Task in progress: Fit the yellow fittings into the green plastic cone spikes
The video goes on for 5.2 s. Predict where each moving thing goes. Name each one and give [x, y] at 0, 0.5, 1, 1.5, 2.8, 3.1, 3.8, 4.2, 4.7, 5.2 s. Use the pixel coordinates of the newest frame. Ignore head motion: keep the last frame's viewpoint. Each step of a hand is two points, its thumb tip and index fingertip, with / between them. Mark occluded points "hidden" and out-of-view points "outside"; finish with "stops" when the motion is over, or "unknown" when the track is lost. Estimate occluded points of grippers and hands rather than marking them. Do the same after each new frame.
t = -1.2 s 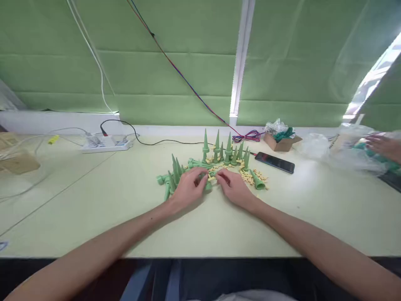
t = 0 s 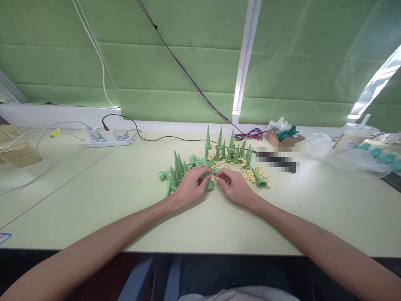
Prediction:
right hand: [216, 178]/[217, 181] [218, 177]/[217, 181] [217, 175]/[223, 185] [215, 179]/[216, 180] [217, 177]/[227, 187] [217, 177]/[225, 187] [217, 180]/[217, 181] [215, 179]/[217, 184] [215, 177]/[219, 186] [215, 179]/[220, 188]

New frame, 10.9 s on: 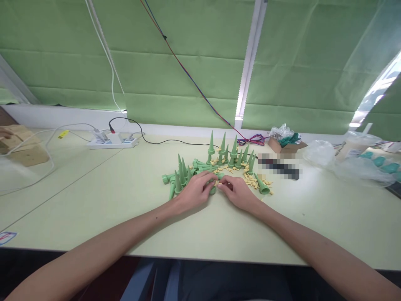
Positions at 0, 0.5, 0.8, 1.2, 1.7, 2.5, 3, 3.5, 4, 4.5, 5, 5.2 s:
right hand: [219, 184]/[221, 189] [218, 184]/[221, 189] [218, 186]/[220, 188] [218, 186]/[221, 189] [219, 185]/[222, 192] [220, 179]/[225, 191] [219, 185]/[221, 188] [219, 188]/[224, 192] [219, 189]/[223, 192] [219, 189]/[223, 194] [219, 189]/[225, 196] [219, 189]/[225, 196]

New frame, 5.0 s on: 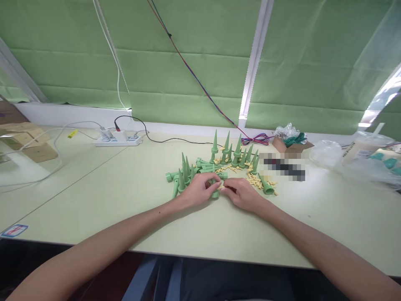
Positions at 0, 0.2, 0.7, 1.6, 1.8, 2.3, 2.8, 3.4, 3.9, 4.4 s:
green plastic cone spike: [214, 195] [215, 195] [215, 193] [216, 192] [216, 193] [219, 192] [223, 188] [226, 181] [230, 189] [230, 190]
left hand: [222, 182]/[221, 187] [222, 182]/[222, 186] [218, 176]/[223, 176] [218, 178]/[221, 165] [219, 180]/[222, 166] [223, 186]/[225, 169] [227, 193]/[227, 176] [226, 187]/[225, 176] [224, 188]/[224, 192] [223, 186]/[221, 184]
right hand: [222, 188]/[228, 195] [222, 188]/[229, 195] [222, 187]/[233, 195] [221, 182]/[234, 196] [224, 177]/[232, 191] [222, 181]/[225, 184] [228, 180]/[231, 187] [234, 172]/[233, 178] [232, 172]/[233, 180] [231, 173]/[236, 182]

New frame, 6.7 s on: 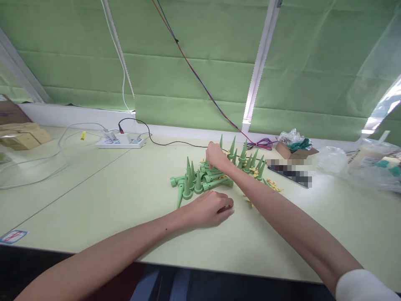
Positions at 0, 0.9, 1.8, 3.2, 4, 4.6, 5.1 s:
green plastic cone spike: hidden hidden [202, 169] [235, 192] [231, 200] [231, 203] [230, 206]
left hand: [232, 210]/[228, 216] [231, 210]/[227, 217] [232, 210]/[227, 216] [231, 193]/[229, 177] [234, 194]/[233, 186] [236, 196]/[229, 192] [234, 196]/[230, 195]

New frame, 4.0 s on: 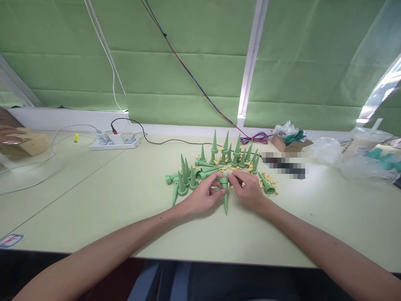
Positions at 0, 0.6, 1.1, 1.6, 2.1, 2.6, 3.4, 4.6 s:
green plastic cone spike: [226, 195] [225, 197] [225, 201] stops
left hand: [228, 189]/[227, 182] [230, 191]/[224, 187] [229, 191]/[225, 190] [228, 190]/[224, 198] [226, 189]/[228, 186] [226, 187]/[227, 185] [220, 175]/[220, 184] [226, 187]/[223, 193]
right hand: [230, 175]/[232, 186] [230, 173]/[233, 184] [231, 170]/[225, 168] [232, 172]/[224, 172] [232, 173]/[225, 173] [235, 173]/[229, 173] [232, 172]/[226, 175] [227, 178]/[228, 180]

